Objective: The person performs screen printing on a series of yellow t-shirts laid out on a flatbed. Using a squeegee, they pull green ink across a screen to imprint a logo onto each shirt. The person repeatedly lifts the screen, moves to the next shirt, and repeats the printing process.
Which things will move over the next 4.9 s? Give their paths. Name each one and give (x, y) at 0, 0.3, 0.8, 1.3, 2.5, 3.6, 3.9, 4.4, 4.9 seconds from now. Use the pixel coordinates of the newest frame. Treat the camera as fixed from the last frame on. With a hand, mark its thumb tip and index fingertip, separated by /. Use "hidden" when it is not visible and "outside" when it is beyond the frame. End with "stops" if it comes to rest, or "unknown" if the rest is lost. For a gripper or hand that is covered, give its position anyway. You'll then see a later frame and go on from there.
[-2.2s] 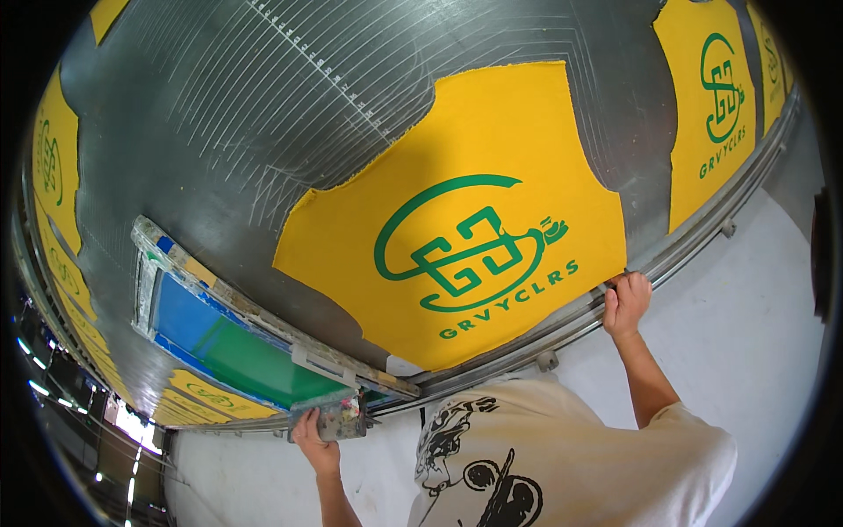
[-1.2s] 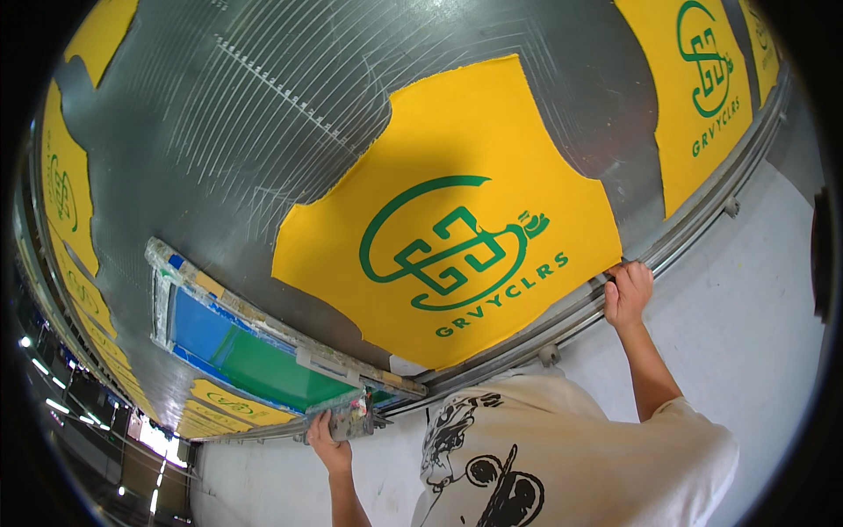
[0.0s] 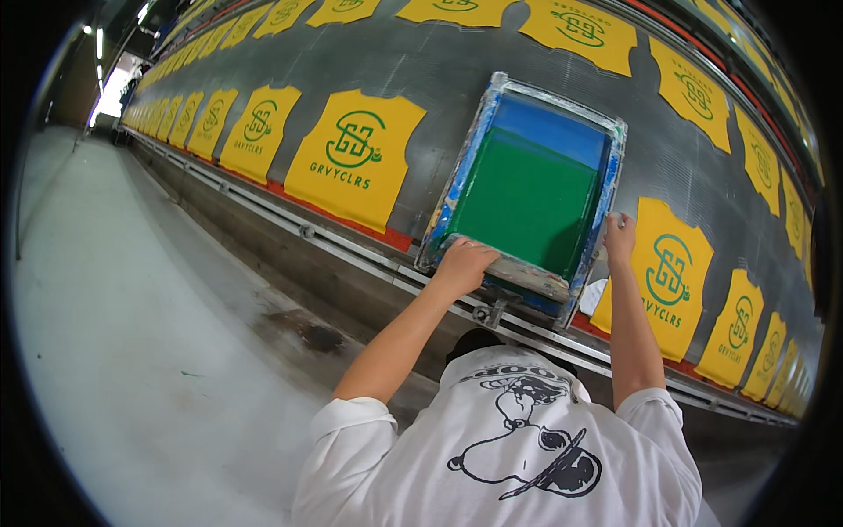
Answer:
blue printing screen with metal frame: (527, 195) (537, 188) (546, 190) (540, 195) (527, 195) stops
ink-stained squeegee: (511, 269) (518, 267) (535, 277) (525, 272) (552, 166) (545, 163) (537, 177) (510, 232) (501, 261)
left hand: (478, 270)/(495, 255) (484, 269)/(501, 254) (504, 280)/(522, 266) (492, 272)/(508, 261) (527, 164)/(531, 158) (517, 159)/(502, 148) (511, 174)/(497, 164) (482, 227)/(478, 216) (462, 258)/(471, 238)
right hand: (609, 213)/(618, 213) (630, 204)/(638, 203) (652, 210)/(659, 211) (624, 219)/(631, 221) (595, 226)/(607, 227) (570, 182)/(582, 181) (563, 194)/(575, 194) (543, 252)/(550, 247) (526, 275)/(549, 261)

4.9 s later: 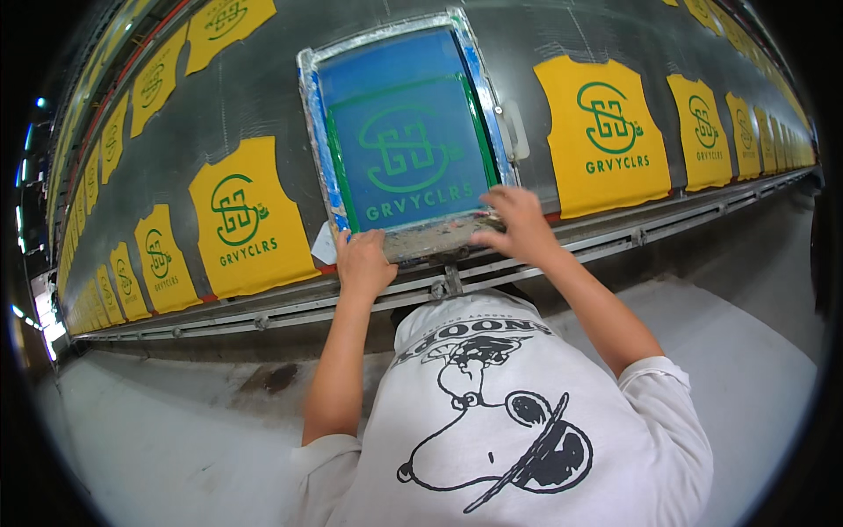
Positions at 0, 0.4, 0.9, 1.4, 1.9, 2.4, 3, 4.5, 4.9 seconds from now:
blue printing screen with metal frame: (404, 136) (406, 138) (357, 150) (244, 186) (255, 175) (244, 174) (244, 203) stops
ink-stained squeegee: (432, 237) (439, 233) (396, 255) (285, 272) (281, 278) (258, 305) (248, 310) (257, 250) (265, 240)
left hand: (388, 263)/(380, 233) (415, 259)/(427, 225) (379, 277)/(388, 241) (263, 296)/(264, 270) (259, 301)/(260, 272) (236, 312)/(243, 291) (241, 309)/(242, 292) (254, 265)/(233, 255) (261, 259)/(244, 250)
right hand: (474, 235)/(489, 199) (495, 103)/(511, 94) (467, 86)/(477, 78) (311, 149)/(322, 136) (301, 165)/(316, 144) (285, 186)/(296, 165) (281, 189)/(290, 168) (276, 250)/(281, 234) (283, 243)/(298, 219)

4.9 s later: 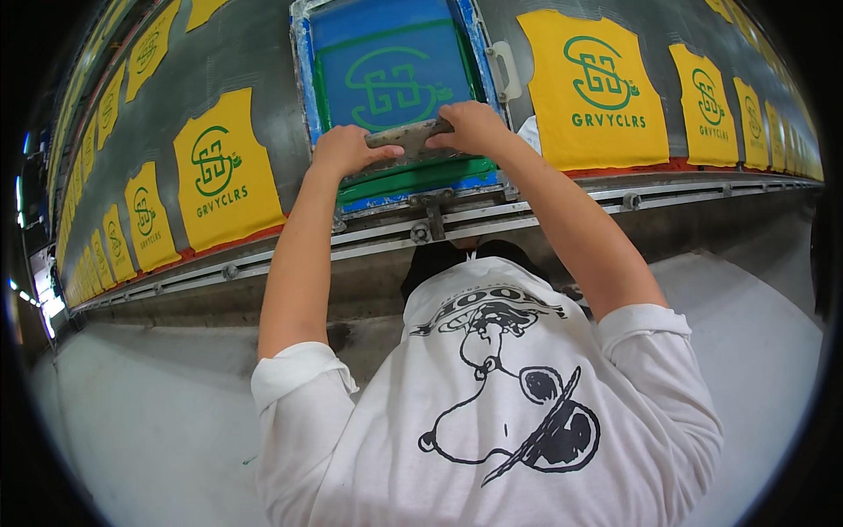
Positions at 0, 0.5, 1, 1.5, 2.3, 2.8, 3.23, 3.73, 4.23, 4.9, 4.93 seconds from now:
blue printing screen with metal frame: (393, 82) (393, 82) (393, 82) (393, 82) (393, 82) (393, 82) (393, 82) (393, 82) (393, 82) (408, 95) (410, 93)
ink-stained squeegee: (406, 140) (394, 79) (393, 52) (414, 178) (390, 33) (384, 34) (393, 75) (407, 162) (423, 159) (414, 145) (414, 139)
left hand: (405, 157)/(362, 152) (372, 100)/(352, 87) (356, 68)/(357, 55) (373, 211)/(376, 179) (358, 51)/(339, 48) (354, 52)/(333, 49) (361, 90)/(340, 89) (369, 180)/(358, 166) (409, 175)/(390, 156) (406, 154)/(387, 147) (404, 149)/(387, 142)
right hand: (430, 146)/(450, 124) (423, 75)/(445, 58) (441, 48)/(440, 34) (470, 186)/(461, 167) (431, 32)/(445, 21) (423, 32)/(442, 19) (436, 71)/(448, 59) (462, 152)/(464, 145) (495, 82)/(510, 77) (513, 54)/(529, 58) (510, 54)/(523, 59)

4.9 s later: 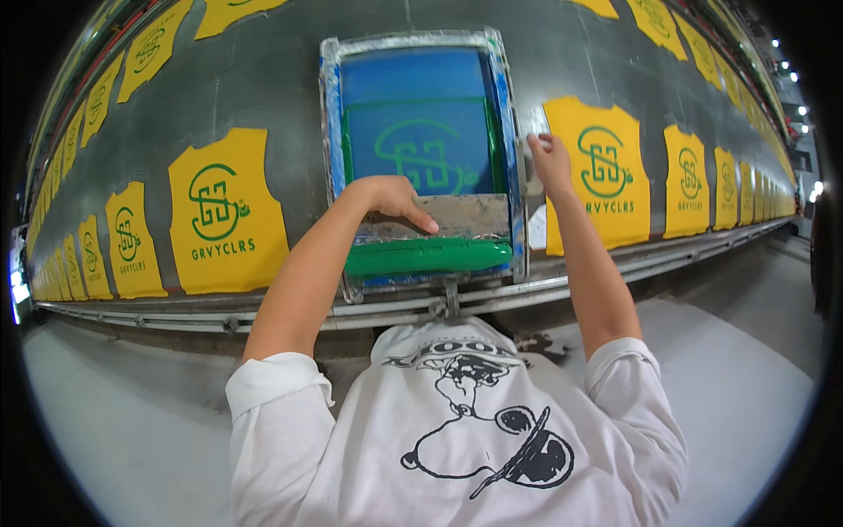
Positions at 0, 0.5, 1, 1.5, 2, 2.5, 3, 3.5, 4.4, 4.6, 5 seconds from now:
blue printing screen with metal frame: (421, 158) (425, 168) (423, 154) (326, 161) (259, 193) (257, 185) stops
ink-stained squeegee: (435, 219) (433, 100) (437, 256) (340, 271) (266, 276) (261, 264) (252, 279) (236, 286) (245, 284) (250, 276) (283, 243)
left hand: (429, 231)/(404, 215) (410, 117)/(406, 99) (417, 278)/(428, 250) (320, 294)/(326, 267) (244, 295)/(244, 272) (247, 274)/(251, 256) (235, 288)/(246, 268) (227, 297)/(239, 275) (230, 296)/(241, 275) (230, 289)/(238, 270) (254, 260)/(254, 241)
right hand: (526, 136)/(535, 138) (529, 134)/(527, 138) (524, 119)/(523, 121) (428, 122)/(438, 120) (314, 166)/(325, 158) (303, 174)/(325, 156) (522, 259)/(523, 265) (515, 266)/(518, 273) (516, 262)/(517, 266) (515, 260)/(515, 266) (528, 241)/(524, 248)

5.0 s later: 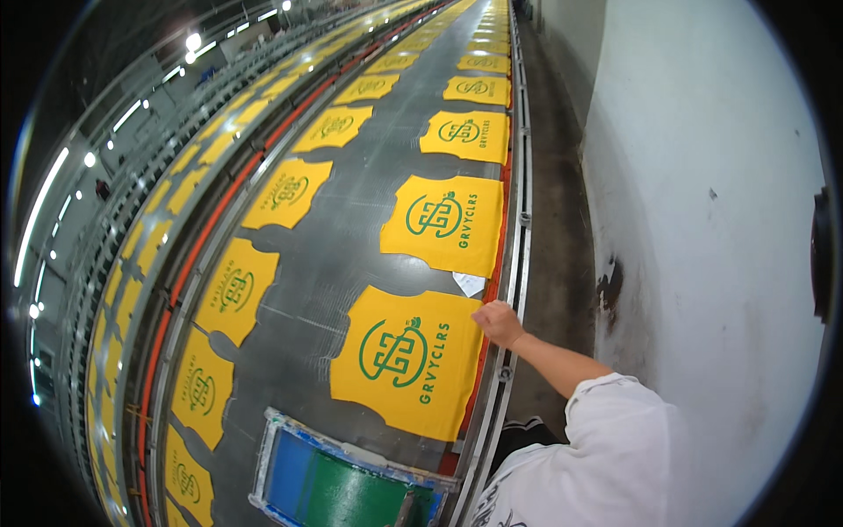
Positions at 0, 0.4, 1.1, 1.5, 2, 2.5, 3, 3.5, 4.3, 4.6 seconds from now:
blue printing screen with metal frame: (345, 490) (345, 490) (345, 490) (345, 490) (345, 490) (345, 490) (345, 490) (345, 490) (357, 494) (365, 493)
ink-stained squeegee: (404, 510) outside (341, 510) (308, 484) (307, 489) (347, 509) outside outside (377, 516) (319, 493)
left hand: outside outside (345, 526)/outside (309, 501)/(299, 507) (314, 504)/(298, 510) (352, 521)/outside outside outside outside (324, 513)/(314, 513)
right hand: (472, 316)/(480, 319) (415, 524)/(396, 509) (354, 489)/(349, 483) (318, 467)/(312, 453) (318, 471)/(313, 460) (356, 491)/(350, 480) (426, 509)/(417, 506) (429, 511)/(420, 509) (345, 443)/(355, 425) (354, 435)/(360, 429)

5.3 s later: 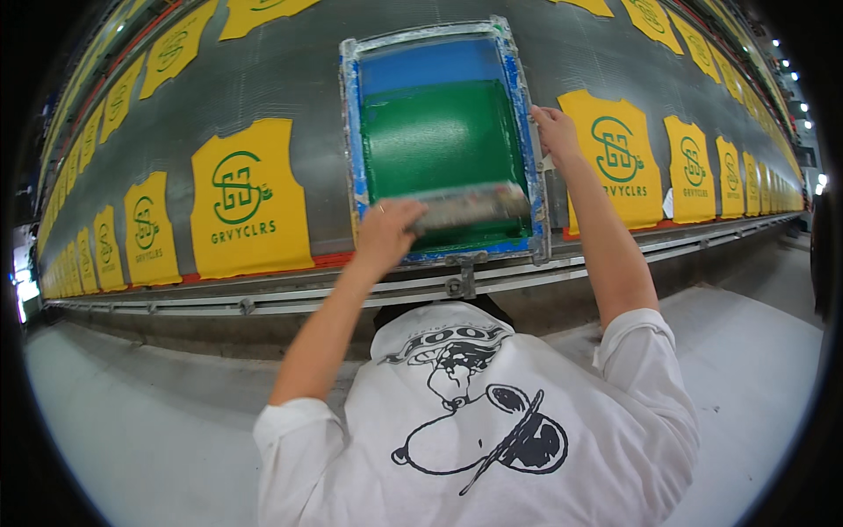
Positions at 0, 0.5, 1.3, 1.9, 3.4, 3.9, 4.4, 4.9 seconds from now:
blue printing screen with metal frame: (441, 142) (336, 157) (240, 196) (240, 196) (240, 196) (240, 196) (240, 196) (258, 195)
ink-stained squeegee: (454, 208) (358, 248) (241, 199) (247, 143) (244, 230) (248, 271) (253, 265) (242, 226)
left hand: (415, 232)/(425, 204) (321, 269)/(325, 242) (215, 224)/(213, 210) (224, 161)/(214, 158) (230, 239)/(218, 233) (232, 281)/(226, 269) (244, 282)/(227, 267) (224, 241)/(225, 230)
right hand: (531, 107)/(530, 113) (442, 106)/(451, 104) (312, 155)/(326, 149) (309, 156)/(331, 148) (271, 226)/(274, 217) (282, 272)/(276, 262) (277, 271)/(287, 255) (328, 153)/(347, 150)

